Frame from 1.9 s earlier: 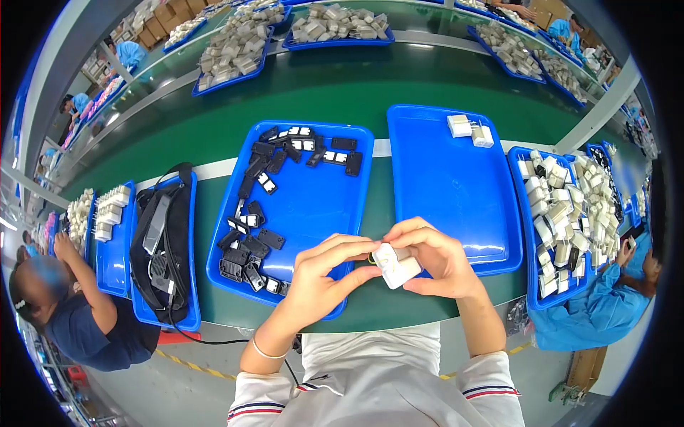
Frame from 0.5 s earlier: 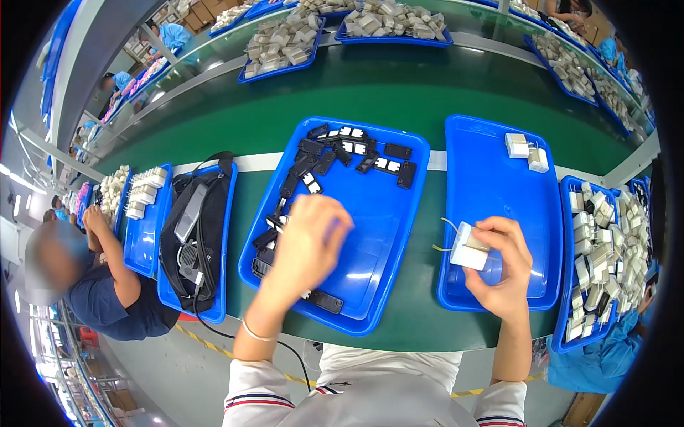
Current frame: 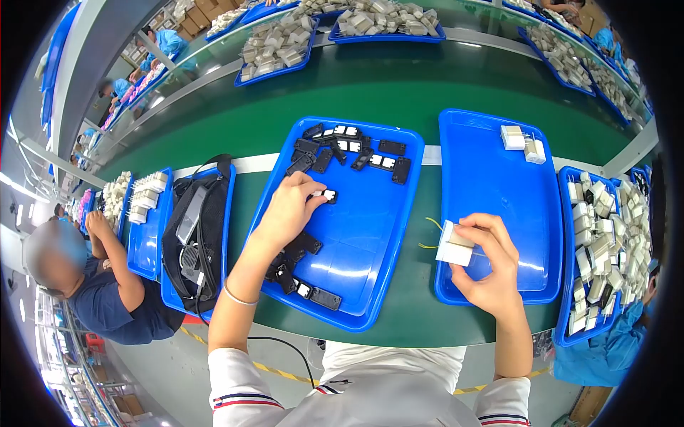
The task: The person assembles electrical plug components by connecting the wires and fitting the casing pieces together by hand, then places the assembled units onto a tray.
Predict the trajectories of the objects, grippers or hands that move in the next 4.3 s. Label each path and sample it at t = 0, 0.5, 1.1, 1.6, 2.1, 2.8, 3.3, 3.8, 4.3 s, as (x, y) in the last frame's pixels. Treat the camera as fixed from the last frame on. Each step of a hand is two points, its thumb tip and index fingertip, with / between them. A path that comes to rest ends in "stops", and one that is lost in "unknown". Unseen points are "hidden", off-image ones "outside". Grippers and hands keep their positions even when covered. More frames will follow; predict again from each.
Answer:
white plug body with yellow wires: (455, 244) (446, 256) (453, 297) (458, 279) (451, 281) (453, 278) (455, 276) stops
black plug cover with white inserts: (325, 196) (329, 194) (435, 265) (399, 264) (403, 260) (404, 260) (410, 257) (416, 257) (415, 255)
left hand: (320, 196)/(321, 185) (338, 202)/(327, 188) (426, 298)/(424, 254) (408, 306)/(376, 253) (412, 305)/(379, 251) (412, 308)/(383, 248) (413, 308)/(385, 242) (418, 300)/(398, 242) (416, 301)/(391, 239)
right hand: (462, 260)/(460, 232) (450, 274)/(451, 244) (462, 327)/(456, 279) (452, 304)/(465, 261) (449, 303)/(457, 263) (451, 299)/(458, 262) (458, 296)/(459, 265) stops

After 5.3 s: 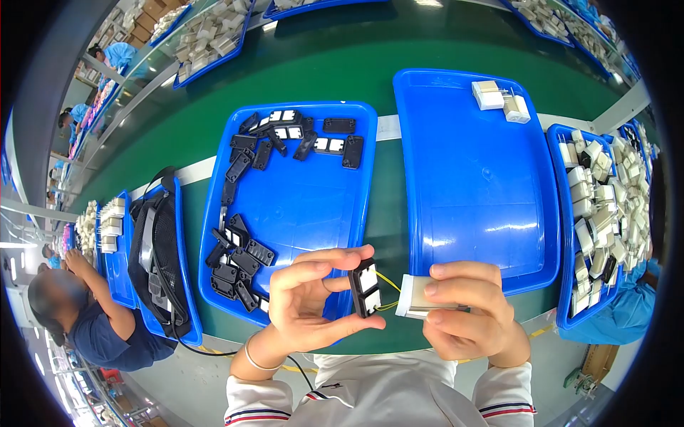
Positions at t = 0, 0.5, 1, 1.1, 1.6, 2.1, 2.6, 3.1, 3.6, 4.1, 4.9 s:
white plug body with yellow wires: (426, 298) (426, 297) (424, 296) (420, 294) (410, 300) (406, 302) (405, 301) (407, 290) (398, 278) (392, 295) (386, 291)
black plug cover with white inserts: (366, 288) (370, 291) (375, 293) (380, 295) (375, 302) (375, 305) (377, 305) (383, 312) (388, 306) (396, 325) (387, 317)
right hand: (416, 315)/(427, 312) (417, 316)/(424, 313) (418, 316)/(423, 309) (417, 316)/(423, 304) (411, 330)/(430, 281) (408, 326)/(423, 289) (400, 321)/(409, 289) (403, 307)/(426, 254) (409, 299)/(416, 275) (398, 328)/(403, 288) (392, 319)/(390, 288)

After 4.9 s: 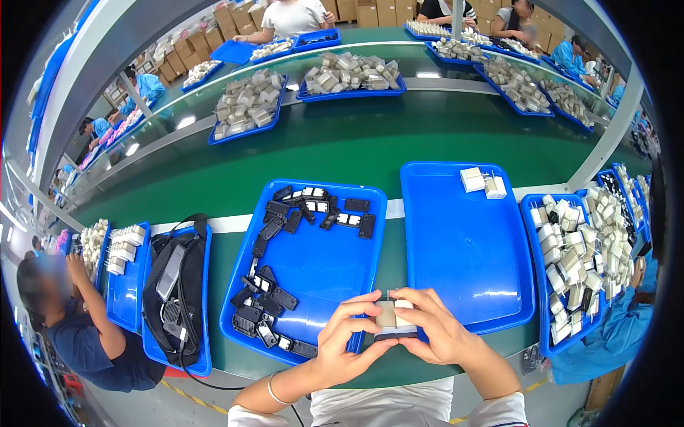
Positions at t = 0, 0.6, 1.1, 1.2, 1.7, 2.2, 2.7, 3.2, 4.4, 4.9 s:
white plug body with yellow wires: (394, 317) (399, 328) (402, 313) (402, 317) (403, 318) (402, 312) (400, 307) (411, 299) (498, 261) hidden
black plug cover with white inserts: (395, 336) (398, 349) (396, 334) (397, 337) (398, 340) (402, 331) (395, 327) (405, 319) (484, 277) hidden
left hand: (392, 342)/(378, 328) (391, 349)/(385, 304) (385, 336)/(382, 294) (386, 334)/(384, 298) (385, 326)/(395, 303) (384, 315)/(400, 300) (372, 307)/(403, 302) (383, 325)/(382, 300) (368, 326)/(365, 308) (369, 326)/(367, 310)
right hand: (397, 342)/(399, 310) (401, 355)/(417, 341) (405, 334)/(424, 318) (404, 336)/(422, 320) (399, 339)/(431, 309) (402, 332)/(420, 303) (397, 336)/(432, 295) (405, 323)/(445, 296) (491, 277)/(509, 242) (602, 256)/(608, 255)

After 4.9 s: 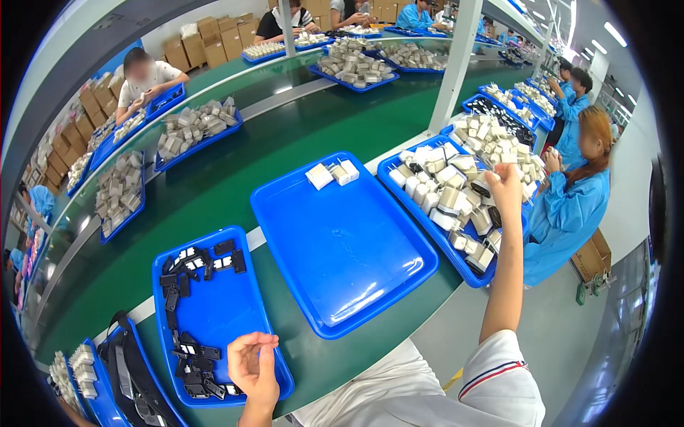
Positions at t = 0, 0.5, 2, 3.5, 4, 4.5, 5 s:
white plug body with yellow wires: (320, 176) (320, 176) (287, 314) (290, 314) (291, 317) (292, 306) (292, 287)
left hand: (266, 346)/(255, 334) (264, 333)/(250, 318) (245, 327)/(241, 320) (237, 322)/(242, 322) (254, 336)/(251, 322) (247, 330)/(247, 329) (175, 298)/(173, 281)
right hand: (488, 173)/(497, 168) (362, 220)/(364, 202) (278, 337)/(256, 298) (275, 333)/(260, 297) (276, 335)/(261, 300) (273, 325)/(262, 290) (277, 308)/(269, 276)

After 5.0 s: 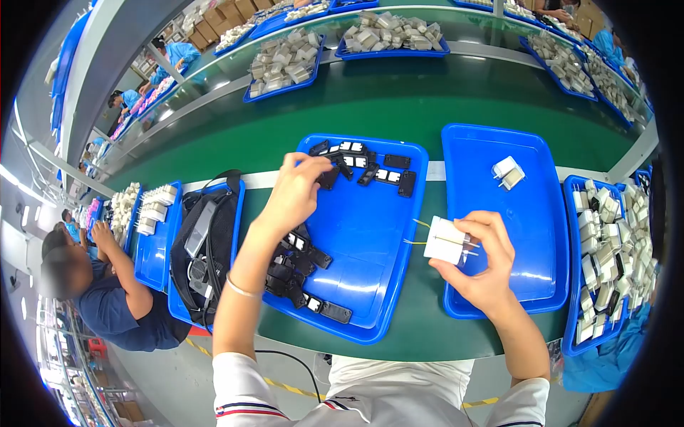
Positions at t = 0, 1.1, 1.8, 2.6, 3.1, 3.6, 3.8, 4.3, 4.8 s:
white plug body with yellow wires: (446, 241) (470, 272) (464, 271) (461, 269) (453, 272) stops
black plug cover with white inserts: (339, 165) (400, 259) (401, 260) (402, 264) (411, 256) (408, 255) (408, 254) (407, 255) hidden
left hand: (317, 186)/(326, 167) (405, 289)/(394, 239) (406, 288)/(390, 243) (406, 293)/(393, 246) (412, 286)/(406, 235) stops
right hand: (439, 260)/(460, 224) (452, 295)/(486, 254) (446, 295)/(478, 250) (444, 292)/(474, 248) (436, 293)/(461, 271) (431, 295)/(460, 274) (431, 294)/(459, 274) (433, 294)/(461, 272) (436, 290)/(461, 268)

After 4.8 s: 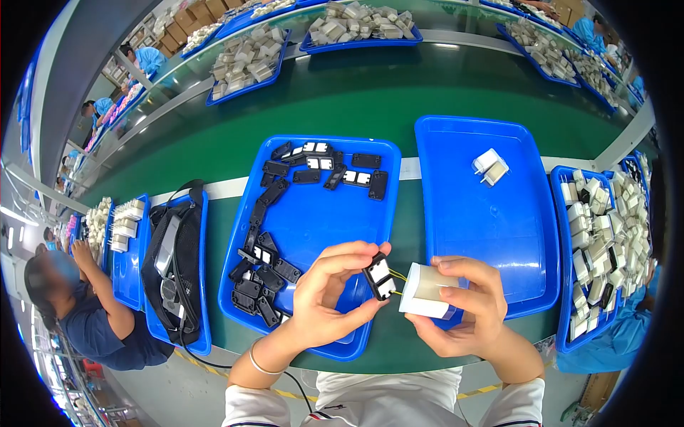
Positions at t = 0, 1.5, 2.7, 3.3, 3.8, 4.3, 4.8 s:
black plug cover with white inserts: hidden (380, 276) (382, 275) (384, 275) (391, 285) (388, 290) (388, 292)
right hand: (414, 310)/(441, 291) (413, 307)/(439, 292) (416, 304)/(440, 282) (415, 307)/(434, 288) (414, 308)/(434, 269) (410, 319)/(425, 267) (407, 316)/(423, 264)

